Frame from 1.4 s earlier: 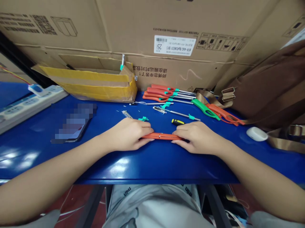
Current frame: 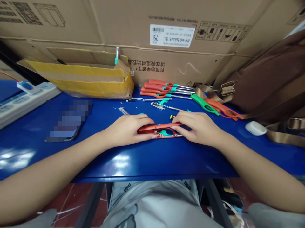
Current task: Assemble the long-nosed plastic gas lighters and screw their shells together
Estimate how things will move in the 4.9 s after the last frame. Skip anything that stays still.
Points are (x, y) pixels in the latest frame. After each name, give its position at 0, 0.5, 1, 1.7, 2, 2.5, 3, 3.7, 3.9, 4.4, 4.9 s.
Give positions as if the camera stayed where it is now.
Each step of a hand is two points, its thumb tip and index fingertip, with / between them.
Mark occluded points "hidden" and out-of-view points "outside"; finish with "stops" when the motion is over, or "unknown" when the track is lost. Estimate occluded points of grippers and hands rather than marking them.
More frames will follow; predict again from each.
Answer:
left hand: (155, 136)/(152, 128) (156, 137)/(163, 130) (156, 143)/(167, 139) (157, 143)/(167, 139) (157, 141)/(166, 138) (158, 140)/(165, 138) (158, 142)/(165, 139) (158, 141)/(164, 140) (154, 132)/(162, 128) (152, 125)/(153, 121) (150, 120)/(149, 123)
right hand: (174, 127)/(173, 126) (173, 135)/(171, 134) (172, 135)/(171, 136) (172, 134)/(171, 138) (171, 134)/(172, 138) (172, 134)/(171, 138) (171, 134)/(170, 137) (171, 133)/(170, 136) (174, 126)/(168, 123) (173, 124)/(171, 123) (176, 120)/(175, 123)

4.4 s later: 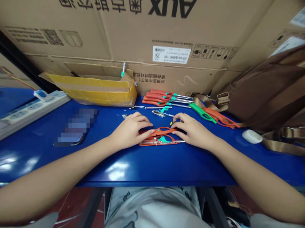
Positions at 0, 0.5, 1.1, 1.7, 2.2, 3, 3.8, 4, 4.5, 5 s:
orange long-nosed gas lighter: (163, 141) (163, 141) (163, 141) (164, 144) (164, 146) (165, 146) (165, 141) (165, 141) (165, 139) (167, 136)
orange lighter shell half: (159, 132) (158, 131) (161, 135) (160, 142) (160, 144) (161, 145) (162, 139) (162, 139) (163, 136) hidden
left hand: (153, 132)/(154, 128) (151, 127)/(151, 129) (157, 138)/(157, 138) (157, 150)/(149, 145) (155, 151)/(150, 145) (154, 154)/(151, 146) (154, 144)/(150, 141) (156, 145)/(150, 143) (159, 142)/(156, 142) (157, 130)/(160, 133)
right hand: (173, 131)/(171, 130) (175, 127)/(175, 130) (172, 137)/(163, 132) (170, 148)/(168, 138) (172, 149)/(177, 142) (174, 151)/(180, 144) (175, 145)/(179, 143) (174, 145)/(178, 144) (171, 142)/(177, 142) (167, 145)/(165, 133)

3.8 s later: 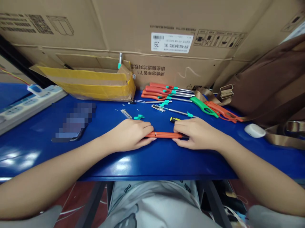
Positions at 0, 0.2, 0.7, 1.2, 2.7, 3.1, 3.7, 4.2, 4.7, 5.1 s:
orange long-nosed gas lighter: (164, 136) (165, 136) (165, 134) (166, 131) (169, 137) (167, 138) (167, 140) (166, 140) (170, 140) (178, 139)
black and yellow screwdriver: (175, 120) (175, 120) (175, 120) (175, 120) (173, 120) (178, 117) (145, 99) (140, 105) (157, 96) (183, 107)
left hand: (154, 139)/(149, 136) (156, 140)/(149, 138) (159, 137)/(155, 137) (156, 125)/(160, 128) (156, 139)/(158, 134) (155, 142)/(155, 134) (156, 145)/(154, 137) (155, 145)/(152, 140) (155, 146)/(159, 139) (160, 138)/(161, 132)
right hand: (175, 140)/(179, 138) (174, 140)/(178, 139) (170, 137)/(177, 137) (167, 140)/(165, 128) (173, 126)/(173, 127) (175, 122)/(176, 116) (149, 103)/(149, 98) (144, 107)/(143, 104) (159, 94)/(162, 94) (191, 93)/(192, 98)

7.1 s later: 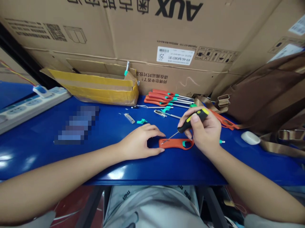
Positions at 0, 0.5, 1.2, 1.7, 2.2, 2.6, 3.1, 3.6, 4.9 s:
orange long-nosed gas lighter: (180, 144) (179, 144) (179, 143) (178, 144) (178, 144) (178, 144) (178, 144) (176, 144) (169, 144)
black and yellow screwdriver: (185, 126) (182, 128) (181, 128) (177, 126) (170, 125) (172, 127) (171, 126) (173, 129) (175, 131)
left hand: (164, 150)/(167, 138) (164, 150)/(167, 141) (163, 149)/(167, 141) (163, 151)/(166, 142) (164, 151)/(166, 142) (164, 151)/(167, 142) (164, 151)/(167, 142) (164, 151)/(167, 142) (163, 150)/(166, 144)
right hand: (191, 113)/(187, 115) (188, 118)/(183, 118) (184, 120)/(181, 119) (173, 124)/(173, 107) (168, 124)/(163, 114) (174, 125)/(164, 118) (174, 125)/(162, 115) (171, 129)/(165, 120) (167, 135)/(163, 124)

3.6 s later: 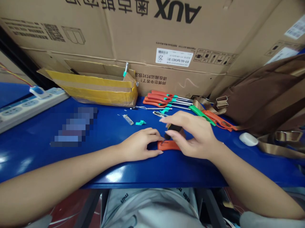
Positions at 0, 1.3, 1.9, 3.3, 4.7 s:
orange long-nosed gas lighter: (174, 146) (167, 146) (178, 146) (168, 146) (165, 146)
right hand: (169, 131)/(163, 123) (165, 137)/(162, 126) (178, 130)/(164, 122) (170, 132)/(163, 125) (168, 139)/(162, 131)

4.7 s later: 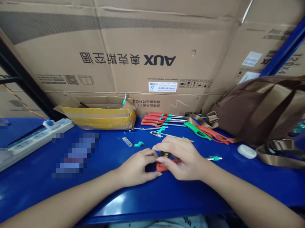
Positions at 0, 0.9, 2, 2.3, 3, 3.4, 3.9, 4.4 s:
orange long-nosed gas lighter: (164, 167) (169, 169) (172, 169) (166, 159) (130, 116) (145, 114) (152, 111) (154, 111)
black and yellow screwdriver: (165, 155) (166, 152) (177, 129) (177, 130) (177, 135) stops
left hand: (160, 174)/(163, 166) (160, 174)/(163, 166) (156, 176)/(159, 168) (155, 163)/(153, 159) (125, 119)/(123, 125) (140, 118)/(136, 122) (151, 114)/(145, 120) (150, 113)/(148, 121)
right hand: (161, 159)/(155, 151) (159, 153)/(157, 149) (178, 130)/(171, 126) (175, 129)/(171, 125) (167, 122)/(165, 124) (173, 128)/(169, 129) (166, 125)/(165, 126) (165, 122)/(163, 122)

